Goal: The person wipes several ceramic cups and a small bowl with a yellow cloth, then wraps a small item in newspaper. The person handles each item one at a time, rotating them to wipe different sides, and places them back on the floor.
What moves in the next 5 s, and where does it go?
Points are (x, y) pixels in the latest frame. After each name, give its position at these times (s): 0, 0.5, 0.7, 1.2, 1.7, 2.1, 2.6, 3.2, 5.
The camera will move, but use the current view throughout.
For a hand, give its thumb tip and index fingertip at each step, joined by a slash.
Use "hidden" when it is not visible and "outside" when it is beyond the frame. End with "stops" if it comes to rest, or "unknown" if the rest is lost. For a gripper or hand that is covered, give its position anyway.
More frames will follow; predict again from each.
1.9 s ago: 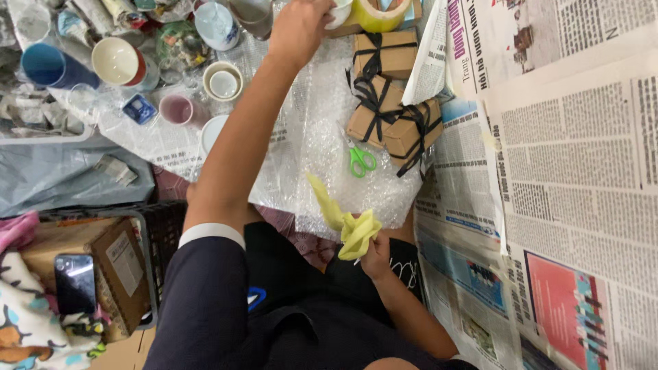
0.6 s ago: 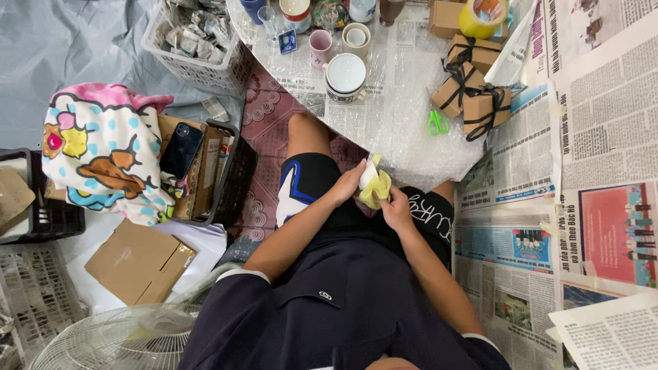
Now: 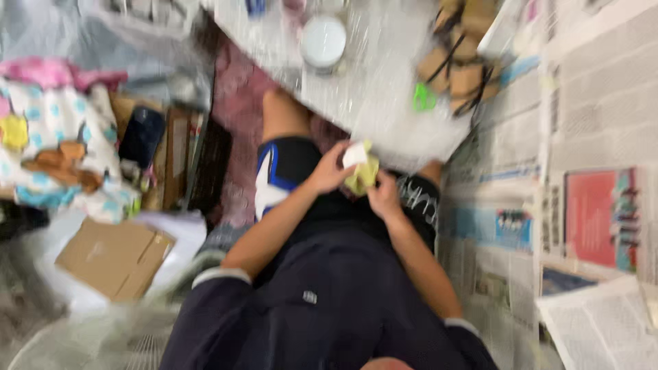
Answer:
small white cup with teal inside: (355, 156) (355, 156) (356, 156) (362, 155) (362, 158) (364, 153) (362, 152) (355, 132) (365, 30)
yellow cloth: (364, 173) (367, 171) (370, 170) (375, 168) (375, 170) (379, 163) (380, 162) (417, 171) outside
left hand: (361, 166)/(360, 145) (364, 165)/(365, 146) (365, 173)/(363, 138) (364, 146)/(376, 147) (367, 158)/(372, 142) (364, 149)/(371, 146) (369, 161)/(368, 134) (357, 136)/(354, 109) (393, 165)/(416, 126)
right hand: (362, 176)/(361, 165) (360, 170)/(361, 159) (362, 170)/(362, 158) (368, 165)/(368, 159) (370, 166)/(368, 159) (370, 162)/(371, 152) (369, 163)/(370, 154) (422, 166)/(433, 155) outside

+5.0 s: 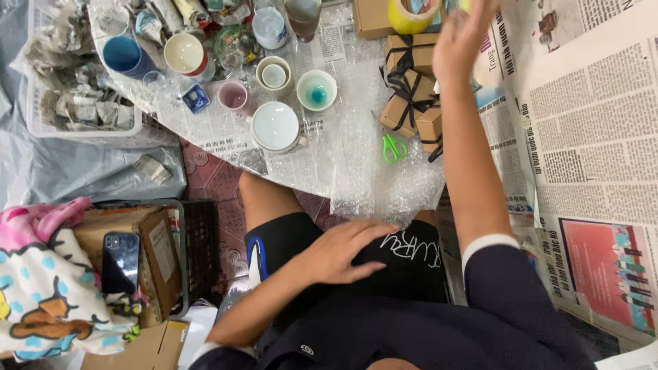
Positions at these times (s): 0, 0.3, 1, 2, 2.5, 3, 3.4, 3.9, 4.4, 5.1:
yellow cloth: (465, 5) (430, 3) outside outside stops
newspaper piece with red lettering: hidden hidden outside outside outside outside (247, 10) (354, 219) (356, 222) (348, 224)
left hand: (379, 267)/(392, 226) (365, 246)/(370, 203) (356, 239)/(359, 206) (222, 12)/outside unknown
right hand: outside (393, 5)/outside outside (312, 175)/(305, 150) (327, 158)/(322, 134) (319, 169)/(313, 147) (331, 185)/(325, 164) (375, 201)/(351, 199) (367, 226)/(356, 214) (371, 222)/(350, 209)

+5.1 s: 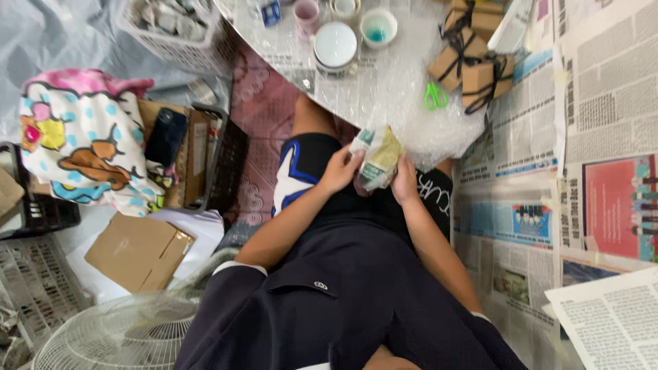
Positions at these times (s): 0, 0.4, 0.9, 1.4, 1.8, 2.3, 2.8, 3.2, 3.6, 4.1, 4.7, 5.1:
newspaper piece with red lettering: (376, 158) (375, 161) (368, 166) (361, 147) (360, 149) (370, 152) (370, 170) (379, 163) (377, 164) (375, 161) (377, 160) (368, 185)
small white saucer: hidden hidden (360, 174) (358, 162) (360, 165) (373, 171) (416, 135) (412, 65) (388, 24) (385, 20) (380, 33) (380, 33)
left hand: (367, 149)/(371, 144) (363, 147)/(369, 142) (345, 142)/(363, 142) (335, 138)/(348, 131) (341, 136)/(348, 129) (352, 150)/(360, 148) (334, 150)/(346, 147) (346, 132)/(360, 135) (350, 126)/(363, 132) (344, 125)/(358, 130) (343, 123)/(356, 126) (356, 146)/(362, 143)
right hand: (403, 143)/(385, 133) (402, 147)/(383, 135) (389, 151)/(368, 147) (391, 187)/(387, 174) (371, 166)/(373, 160) (382, 164)/(386, 160) (435, 134)/(436, 133) (431, 68)/(432, 68) (402, 22)/(404, 21) (397, 21)/(404, 16) (391, 76)/(392, 62) (385, 169)/(388, 155)

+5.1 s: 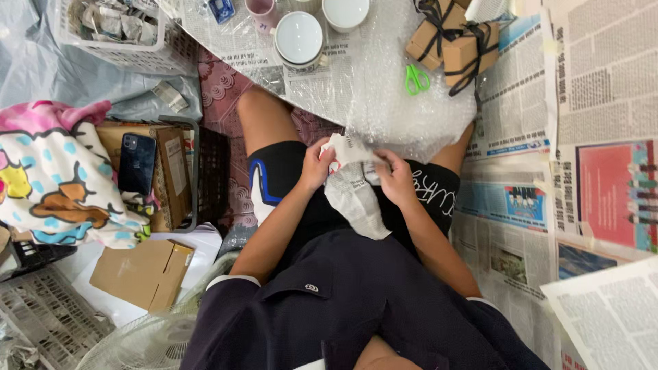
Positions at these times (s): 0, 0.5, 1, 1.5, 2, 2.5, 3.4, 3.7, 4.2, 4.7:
newspaper piece with red lettering: (355, 183) (372, 179) (380, 136) (384, 126) (381, 123) (382, 144) (387, 114) (380, 160) (368, 163) (386, 193)
left hand: (337, 142)/(343, 137) (345, 149)/(342, 145) (328, 110)/(330, 102) (360, 139)/(355, 117) (347, 127)/(348, 119) (355, 142)/(355, 141) (348, 132)/(350, 120) (353, 154)/(351, 147) (354, 151)/(352, 140) (365, 181)/(371, 166)
right hand: (371, 162)/(373, 146) (412, 158)/(405, 155) (442, 136)/(429, 134) (424, 140)/(422, 127) (412, 146)/(411, 134) (430, 131)/(429, 128) (412, 136)/(414, 124) (417, 146)/(419, 141) (417, 142)/(436, 118) (409, 154)/(422, 131)

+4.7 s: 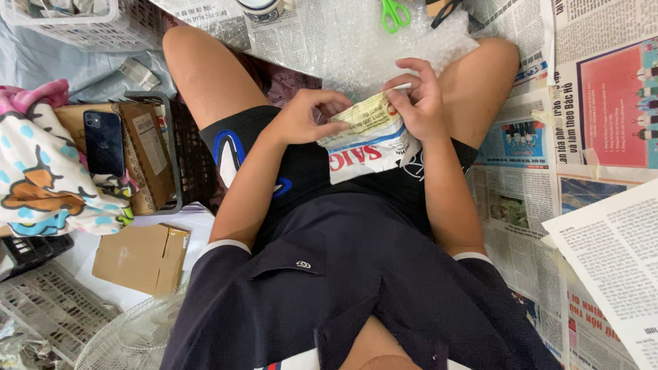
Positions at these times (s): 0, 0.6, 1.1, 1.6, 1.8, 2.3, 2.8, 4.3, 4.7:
newspaper piece with red lettering: (368, 139) (342, 151) (342, 121) (354, 101) (346, 99) (344, 99) (343, 78) (347, 104) (357, 97)
left hand: (344, 127)/(348, 109) (343, 114)/(345, 106) (333, 89)/(323, 82) (331, 83)/(334, 74) (322, 77)/(329, 76) (331, 90)/(323, 58) (330, 77)/(328, 72) (346, 91)/(347, 82) (339, 79)/(342, 77)
right hand: (390, 92)/(402, 63) (338, 101)/(338, 73) (352, 115)/(366, 61) (375, 83)/(373, 75) (366, 90)/(367, 82) (364, 85)/(365, 79) (358, 94)/(390, 52) (355, 101)/(363, 74) (374, 81)/(368, 84)

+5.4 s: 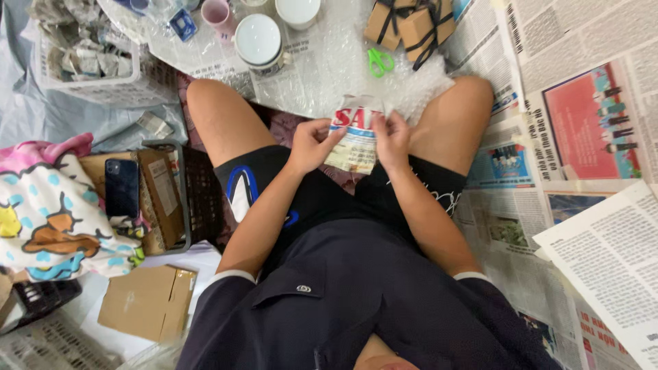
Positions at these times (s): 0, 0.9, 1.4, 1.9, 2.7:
newspaper piece with red lettering: (355, 136) (347, 134) (347, 137) (353, 132) (348, 121)
left hand: (341, 130)/(344, 125) (323, 130)/(332, 127) (336, 128)/(335, 120) (337, 123)/(339, 118) (336, 123)/(334, 115)

